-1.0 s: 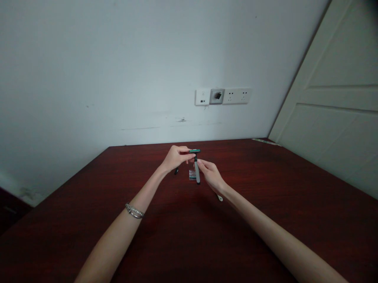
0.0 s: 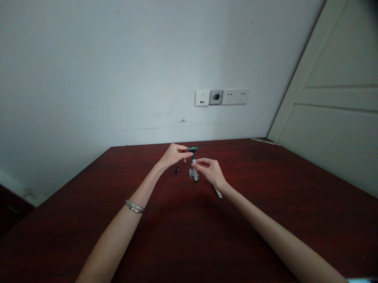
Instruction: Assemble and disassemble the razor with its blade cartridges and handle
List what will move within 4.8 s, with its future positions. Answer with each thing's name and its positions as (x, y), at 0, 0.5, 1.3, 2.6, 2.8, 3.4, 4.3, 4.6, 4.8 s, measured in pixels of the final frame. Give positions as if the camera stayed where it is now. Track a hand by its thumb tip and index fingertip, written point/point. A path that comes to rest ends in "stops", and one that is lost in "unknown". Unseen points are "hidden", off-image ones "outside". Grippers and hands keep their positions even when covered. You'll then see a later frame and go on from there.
black and silver razor: (194, 165) (192, 173) (184, 186) stops
green and black blade cartridge: (177, 170) (177, 170) hidden (176, 168) (176, 167) (187, 156) (190, 158) (192, 155) (194, 154)
left hand: (193, 155)/(192, 157) (182, 159)/(184, 159) (178, 171)/(179, 168) (176, 172)/(178, 167) (177, 171)/(178, 167) (187, 162)/(190, 155) (189, 160)/(192, 159) (189, 159)/(192, 157) (189, 156)/(190, 156)
right hand: (193, 164)/(193, 164) (190, 171)/(190, 171) (184, 186)/(185, 187) (184, 184)/(187, 187) (183, 185)/(188, 188) (195, 159)/(194, 161) (193, 159)/(191, 159) (194, 156)/(194, 158) (196, 155)/(195, 157)

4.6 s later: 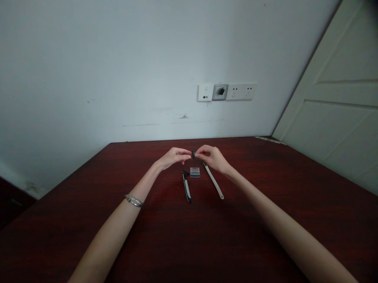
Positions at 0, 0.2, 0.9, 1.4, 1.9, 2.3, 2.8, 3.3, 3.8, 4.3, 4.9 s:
green and black blade cartridge: (194, 154) (196, 153) (195, 153) (194, 163) (194, 167) (195, 169) (194, 171) stops
left hand: (190, 158)/(193, 156) (191, 154)/(191, 155) (194, 157)/(194, 159) (191, 166)/(191, 167) (189, 167)/(191, 169) (189, 162)/(190, 164) (188, 164)/(190, 165) stops
right hand: (196, 155)/(196, 157) (198, 153)/(197, 155) (196, 153)/(196, 155) (198, 154)/(197, 154) (198, 164)/(197, 165) (199, 166)/(198, 168) (199, 169)/(197, 170) (198, 170)/(197, 170) (198, 171)/(196, 171) (194, 171)/(193, 170) (195, 171)/(193, 170)

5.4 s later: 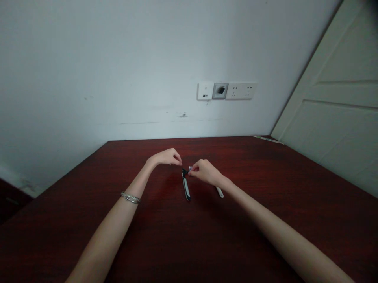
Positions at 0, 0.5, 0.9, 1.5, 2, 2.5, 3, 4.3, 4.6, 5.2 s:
black and silver razor: (186, 186) (185, 184) (183, 183) (236, 156) (240, 161) (241, 161) (252, 157) stops
clear plastic cartridge case: (191, 169) (191, 169) (191, 169) (191, 169) (191, 169) (191, 169) (195, 170) (201, 166) (207, 161) (212, 162)
long white cleaning brush: (220, 191) (220, 191) (220, 191) (220, 191) (220, 191) (220, 191) (214, 178) (239, 165) (259, 161) (257, 164)
left hand: (180, 165)/(181, 166) (177, 163)/(178, 165) (177, 160)/(177, 163) (177, 157)/(179, 160) (180, 159)/(182, 162) (181, 161)/(183, 163) (195, 176)/(195, 166) (201, 171)/(201, 165) (208, 168)/(207, 162) (213, 169)/(212, 163)
right hand: (190, 172)/(192, 175) (185, 186)/(187, 183) (185, 187)/(186, 182) (234, 158)/(235, 158) (239, 163)/(240, 163) (240, 163)/(240, 164) (210, 171)/(215, 171) (231, 163)/(234, 167) (250, 159)/(252, 162) (248, 162)/(251, 164)

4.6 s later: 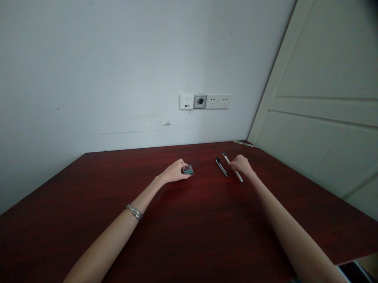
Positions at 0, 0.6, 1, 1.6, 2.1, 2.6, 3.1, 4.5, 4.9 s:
clear plastic cartridge case: (188, 170) (193, 170) (199, 168) (202, 168) (234, 160) (232, 161) stops
left hand: (190, 177)/(190, 170) (195, 177)/(195, 171) (201, 175)/(200, 169) (205, 176)/(203, 164) (194, 167)/(192, 159) (192, 168)/(190, 160) (183, 167)/(181, 160) (168, 168)/(169, 164) (169, 165)/(171, 164)
right hand: (229, 164)/(231, 167) (228, 167)/(230, 168) (212, 163)/(211, 164) (206, 169)/(206, 171) (238, 160)/(236, 161) unknown

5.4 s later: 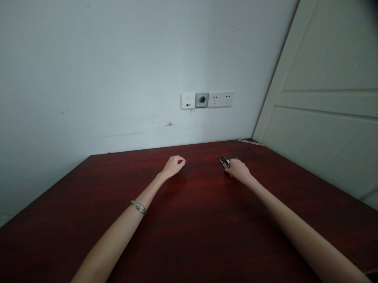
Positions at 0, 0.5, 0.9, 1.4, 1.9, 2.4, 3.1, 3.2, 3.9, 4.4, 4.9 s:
black and silver razor: (226, 166) (206, 164) (175, 175) stops
long white cleaning brush: (237, 172) (237, 172) (237, 172) (237, 172) (237, 172) (236, 171) (192, 176) (187, 177) (184, 178) stops
left hand: (184, 161)/(187, 163) (179, 159)/(181, 160) (160, 155)/(162, 156) (162, 157)/(164, 157) (170, 162)/(170, 160) (167, 169)/(169, 167) (167, 167)/(169, 166) (168, 167)/(169, 166) (166, 166)/(167, 164) (164, 164)/(164, 164) (164, 164)/(163, 165)
right hand: (227, 170)/(229, 168) (208, 167)/(210, 168) (178, 179)/(179, 176) (169, 181)/(174, 178) (226, 165)/(227, 164) (236, 172)/(237, 171) (195, 178)/(195, 179) (189, 179)/(189, 180) (204, 164)/(206, 162) (240, 168)/(233, 155) (238, 166)/(230, 157)

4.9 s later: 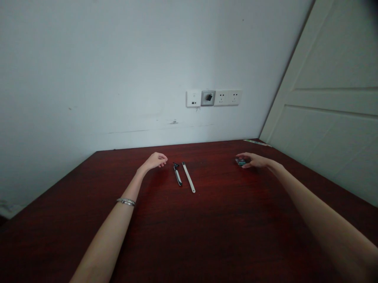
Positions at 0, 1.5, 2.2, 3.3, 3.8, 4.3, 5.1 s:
black and silver razor: (178, 175) (178, 175) (178, 175) (178, 175) (178, 175) (178, 175) (178, 161)
clear plastic cartridge case: (241, 162) (192, 167) stops
left hand: (167, 161)/(167, 162) (171, 165)/(172, 160) (169, 165)/(170, 162) (176, 169)/(170, 173) (177, 172)/(172, 177) (180, 174)/(175, 178) (179, 161)/(175, 167)
right hand: (244, 167)/(236, 157) (193, 171)/(198, 174) (188, 182)/(194, 186) (194, 167)/(199, 174) (194, 168)/(198, 175) (195, 169)/(198, 175) (191, 160)/(191, 165)

